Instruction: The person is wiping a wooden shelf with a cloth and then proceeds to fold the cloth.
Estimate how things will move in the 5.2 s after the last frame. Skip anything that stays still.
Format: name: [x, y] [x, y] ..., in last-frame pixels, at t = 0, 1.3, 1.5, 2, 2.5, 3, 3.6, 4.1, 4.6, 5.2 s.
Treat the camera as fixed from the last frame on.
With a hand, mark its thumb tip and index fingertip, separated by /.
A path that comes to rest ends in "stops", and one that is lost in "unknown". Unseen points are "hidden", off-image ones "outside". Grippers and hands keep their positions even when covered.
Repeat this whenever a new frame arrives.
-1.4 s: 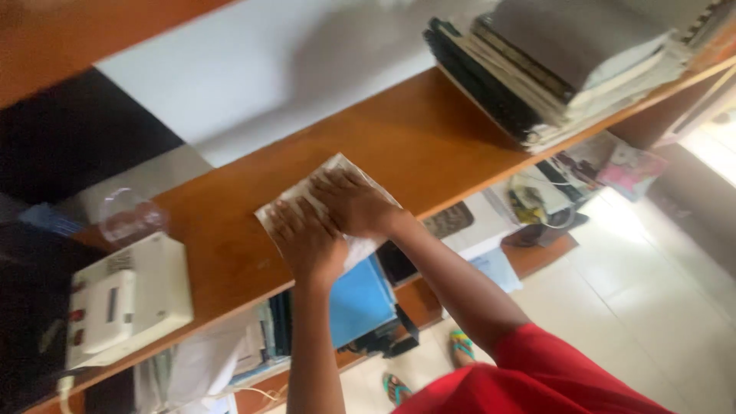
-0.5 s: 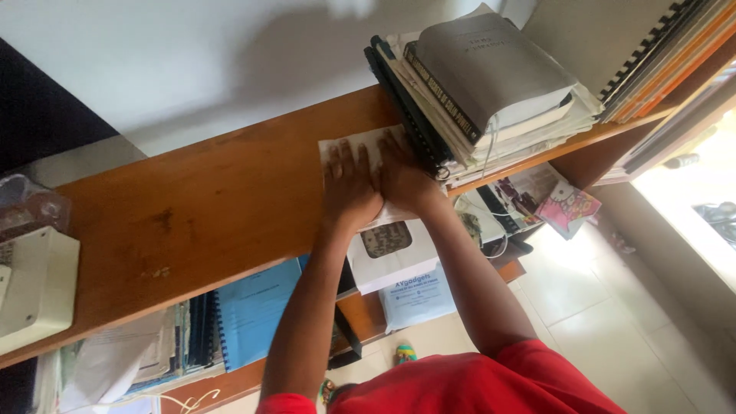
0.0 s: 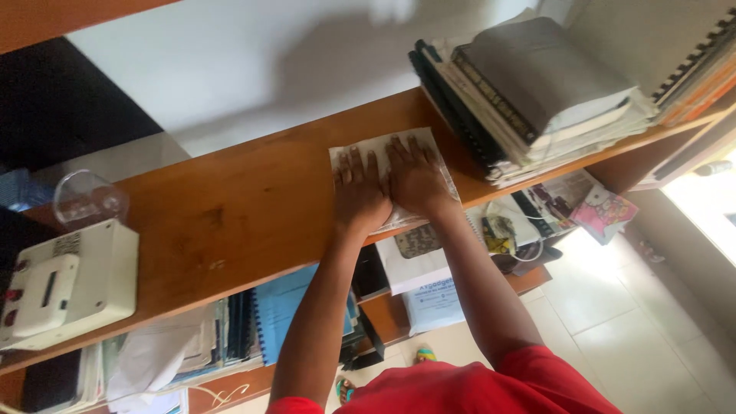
white folded cloth: [392, 181] [224, 244] [222, 247] [289, 221] [392, 183] [429, 176] [367, 188] [305, 210] [253, 230] [236, 242]
left hand: [386, 177]/[370, 152] [213, 248]/[195, 226] [209, 252]/[188, 231] [282, 219]/[257, 198] [387, 180]/[366, 155] [430, 170]/[415, 143] [359, 187]/[341, 163] [292, 208]/[275, 184] [237, 232]/[219, 208] [228, 241]/[203, 221]
right hand: [388, 177]/[391, 148] [218, 245]/[216, 210] [214, 251]/[209, 217] [285, 218]/[280, 188] [391, 181]/[389, 154] [430, 173]/[435, 147] [363, 185]/[363, 155] [297, 208]/[299, 175] [244, 230]/[243, 194] [233, 240]/[222, 212]

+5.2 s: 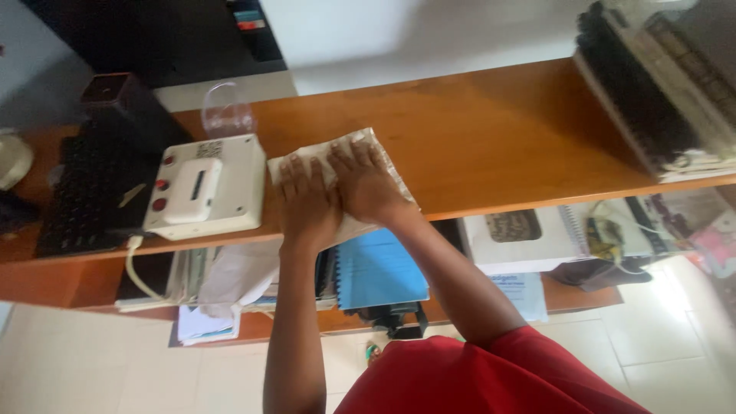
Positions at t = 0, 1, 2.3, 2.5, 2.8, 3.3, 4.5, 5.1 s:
white folded cloth: [339, 187] [528, 170] [470, 150] [446, 165] [422, 176] [467, 178] [499, 102] [478, 107]
left hand: [334, 185]/[313, 159] [527, 167]/[514, 133] [562, 231]/[551, 246] [551, 229]/[547, 247] [544, 218]/[545, 240] [470, 170]/[461, 142] [506, 93]/[502, 73] [477, 101]/[470, 81]
right hand: [337, 185]/[331, 155] [528, 166]/[535, 137] [472, 143]/[480, 116] [447, 156]/[452, 128] [428, 173]/[430, 149] [468, 174]/[474, 143] [504, 91]/[518, 68] [479, 98]/[490, 73]

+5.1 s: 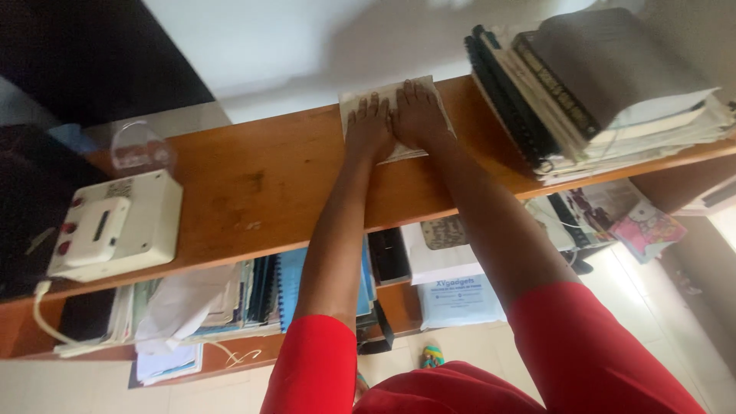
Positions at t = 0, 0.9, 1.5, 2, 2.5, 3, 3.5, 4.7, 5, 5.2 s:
white folded cloth: [394, 120] [271, 157] [251, 155] [249, 161] [303, 143] [385, 124] [444, 118] [450, 178] [408, 180] [387, 185]
left hand: [390, 114]/[384, 97] [262, 153]/[256, 136] [243, 151]/[238, 135] [246, 155]/[238, 139] [301, 135]/[293, 119] [383, 117]/[377, 101] [453, 108]/[447, 91] [449, 171]/[439, 146] [403, 175]/[394, 151] [381, 181]/[370, 158]
right hand: [394, 112]/[403, 87] [267, 151]/[273, 123] [246, 149]/[254, 122] [248, 155]/[253, 127] [304, 137]/[310, 111] [384, 118]/[394, 93] [451, 108]/[463, 85] [451, 170]/[464, 141] [406, 173]/[418, 141] [383, 178]/[395, 146]

